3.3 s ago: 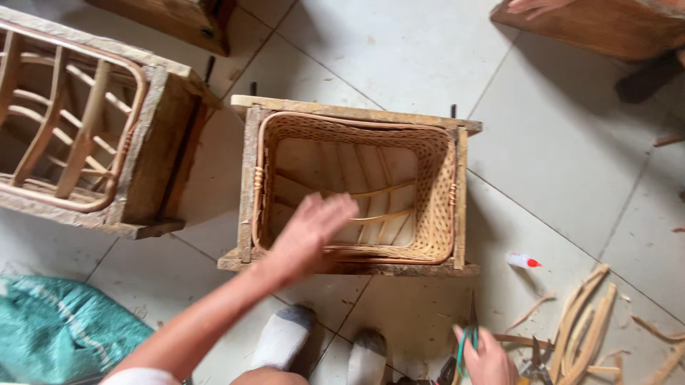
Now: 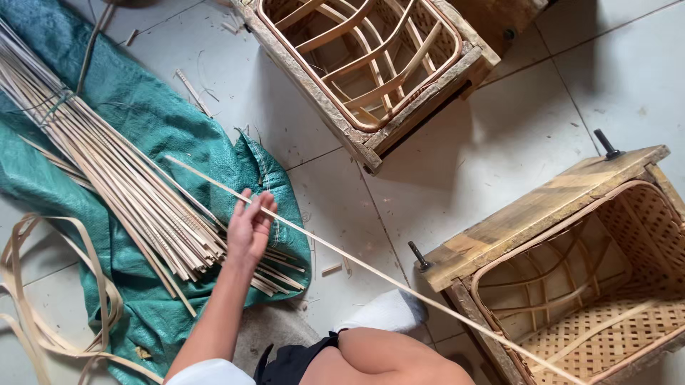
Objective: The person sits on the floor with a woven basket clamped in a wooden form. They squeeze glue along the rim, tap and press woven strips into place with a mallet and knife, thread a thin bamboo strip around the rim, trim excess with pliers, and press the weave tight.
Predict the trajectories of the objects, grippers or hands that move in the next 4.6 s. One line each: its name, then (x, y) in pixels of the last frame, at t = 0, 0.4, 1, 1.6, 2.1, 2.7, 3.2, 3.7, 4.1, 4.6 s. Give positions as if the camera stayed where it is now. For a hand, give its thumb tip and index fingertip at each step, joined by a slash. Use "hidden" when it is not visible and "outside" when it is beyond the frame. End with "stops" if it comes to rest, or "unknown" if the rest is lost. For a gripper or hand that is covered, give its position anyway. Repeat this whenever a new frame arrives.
long thin bamboo strip: (380, 275) (373, 297) (401, 357) (518, 383) (504, 359) (480, 353) (460, 374) outside (439, 365) (459, 381)
left hand: (256, 198)/(246, 187) (334, 137)/(324, 106) (541, 290)/(555, 280) (575, 258)/(624, 209) (555, 252)/(606, 231) (522, 245)/(570, 212) (468, 294)/(504, 274) outside/(439, 357) outside outside

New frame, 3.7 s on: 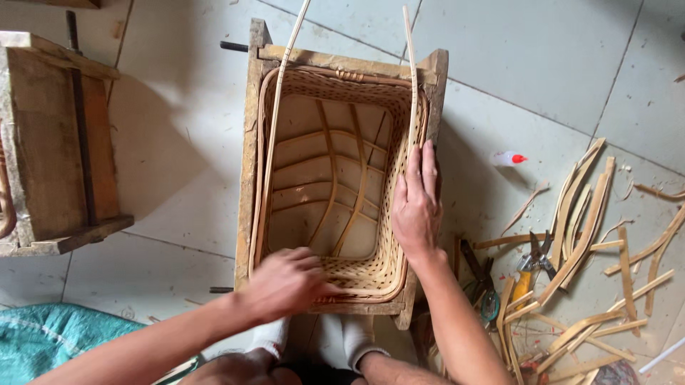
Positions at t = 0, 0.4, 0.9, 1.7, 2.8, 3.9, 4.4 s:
long thin bamboo strip: (348, 293) (316, 292) (324, 295) (319, 297) (296, 293) (326, 288) (326, 289)
left hand: (337, 299)/(315, 284) (358, 317)/(380, 284) (401, 50)/(404, 33) (340, 109)/(352, 98) (282, 114)/(274, 54) (272, 123)/(272, 67) (271, 124)/(261, 72)
right hand: (400, 176)/(416, 145) (399, 181)/(415, 150) (402, 185)/(414, 152) (397, 133)/(444, 118) (292, 275)/(303, 274) (295, 227)/(305, 228) (325, 72)/(346, 71)

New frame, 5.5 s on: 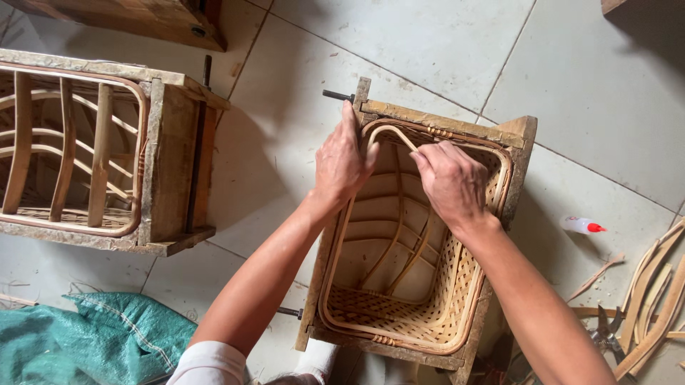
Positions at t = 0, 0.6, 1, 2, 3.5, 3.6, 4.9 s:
long thin bamboo strip: (385, 334) (386, 335) (386, 334) (386, 338) (359, 340) (356, 338) (387, 340)
yellow-handled pruning shears: (607, 337) (607, 337) (607, 337) (607, 337) (607, 337) (607, 337) (447, 224)
left hand: (373, 144)/(345, 101) (369, 139)/(353, 110) (369, 141)/(351, 108) (361, 144)/(350, 115) (384, 135)/(389, 134) (383, 133)/(385, 132) (412, 146)/(427, 135)
right hand: (415, 155)/(421, 156) (410, 135)/(423, 119) (383, 136)/(386, 108) (463, 165)/(475, 145) outside outside (427, 243)/(427, 236)

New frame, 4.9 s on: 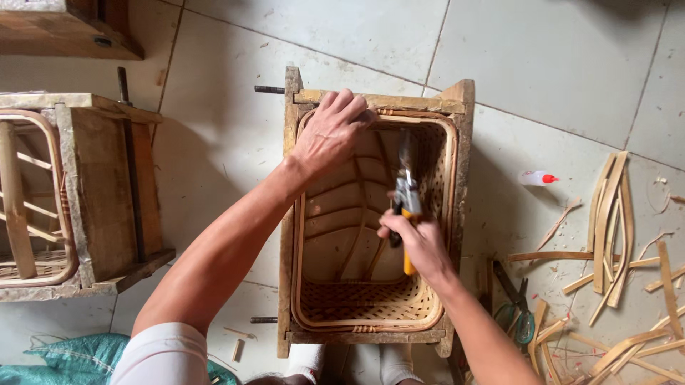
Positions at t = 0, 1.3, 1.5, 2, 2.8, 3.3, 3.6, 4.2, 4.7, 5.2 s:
long thin bamboo strip: (366, 323) (364, 324) (362, 325) (363, 328) (363, 325) (364, 325) (364, 326) (363, 326) (363, 325) (372, 304)
yellow-handled pruning shears: (407, 198) (387, 175) (381, 175) (571, 258) (551, 259) stops
left hand: (358, 126)/(371, 112) (362, 133)/(377, 116) (355, 133)/(371, 115) (345, 128)/(386, 116) (365, 143)/(364, 125) (364, 153)/(371, 141) (366, 156)/(371, 145) (371, 150)/(376, 145) (375, 137)/(385, 115) (382, 115)/(373, 117)
right hand: (389, 220)/(390, 213) (373, 192)/(381, 206) (366, 193)/(374, 212) (541, 263)/(578, 262) (380, 119)/(372, 140) (380, 138)/(383, 137) (381, 140)/(381, 137) (388, 138)/(384, 137) (435, 142)/(455, 143) (441, 282)/(442, 288)

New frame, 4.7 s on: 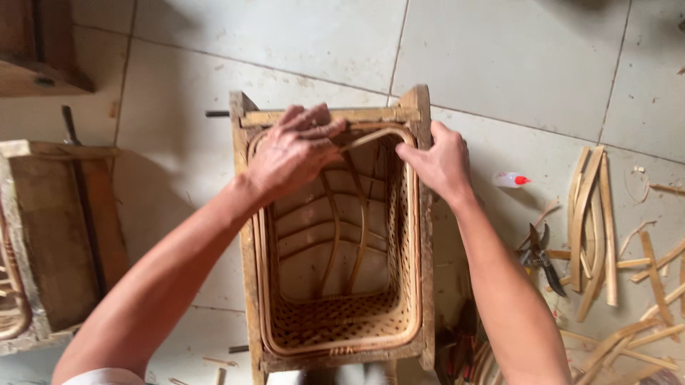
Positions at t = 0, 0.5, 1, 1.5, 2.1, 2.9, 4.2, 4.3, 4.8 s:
long thin bamboo strip: (341, 344) (349, 323) (366, 344) (366, 345) (370, 346) (371, 342) (366, 347) (360, 348) (355, 354)
dark ball-peen hammer: hidden hidden hidden hidden (447, 350) outside (371, 325) (356, 324) (369, 322)
left hand: (339, 151)/(347, 128) (345, 127)/(336, 131) (313, 162)/(312, 162) (314, 163)/(317, 163) (312, 162)/(310, 162) (331, 157)/(322, 160) stops
right hand: (404, 149)/(424, 148) (418, 293)/(421, 299) (437, 319)/(440, 314) (448, 326)/(441, 311) (445, 370)/(454, 355) outside/(348, 369) (388, 348)/(384, 310) (363, 347)/(360, 315) (378, 343)/(378, 310)

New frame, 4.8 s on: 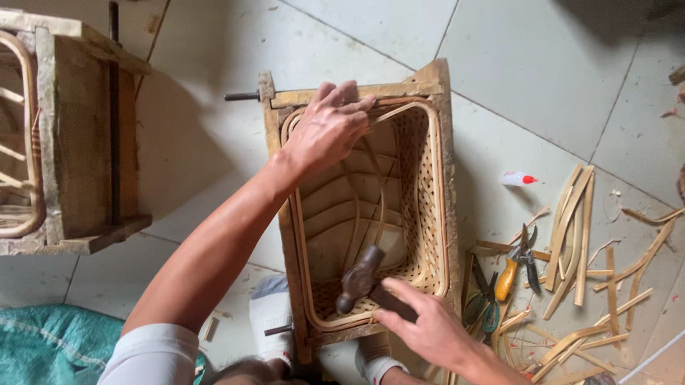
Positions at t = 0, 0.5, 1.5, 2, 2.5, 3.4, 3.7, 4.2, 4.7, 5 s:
long thin bamboo strip: (362, 318) (377, 314) (378, 313) (381, 310) (379, 312) (374, 320) (384, 323) (384, 312) stops
yellow-handled pruning shears: (519, 257) (519, 257) (519, 257) (519, 257) (519, 257) (519, 257) (518, 257) (552, 241) (367, 169) (367, 164)
dark ball-peen hammer: (377, 291) (466, 113) (460, 151) stops
left hand: (368, 130)/(361, 126) (362, 133)/(356, 126) (354, 134)/(350, 129) (349, 136)/(352, 128) (347, 138)/(349, 129) (329, 142)/(334, 129) (332, 142)/(340, 128) (338, 126)/(347, 117) (333, 131)/(347, 112) (343, 126)/(348, 112)
right hand: (386, 308)/(386, 280) (463, 130)/(458, 132) (406, 120)/(438, 89) (397, 131)/(414, 108) (367, 195)/(362, 198) (387, 146)/(376, 148) (490, 247)/(543, 237) (528, 250)/(518, 235) (355, 194)/(356, 188) (354, 192)/(359, 182)

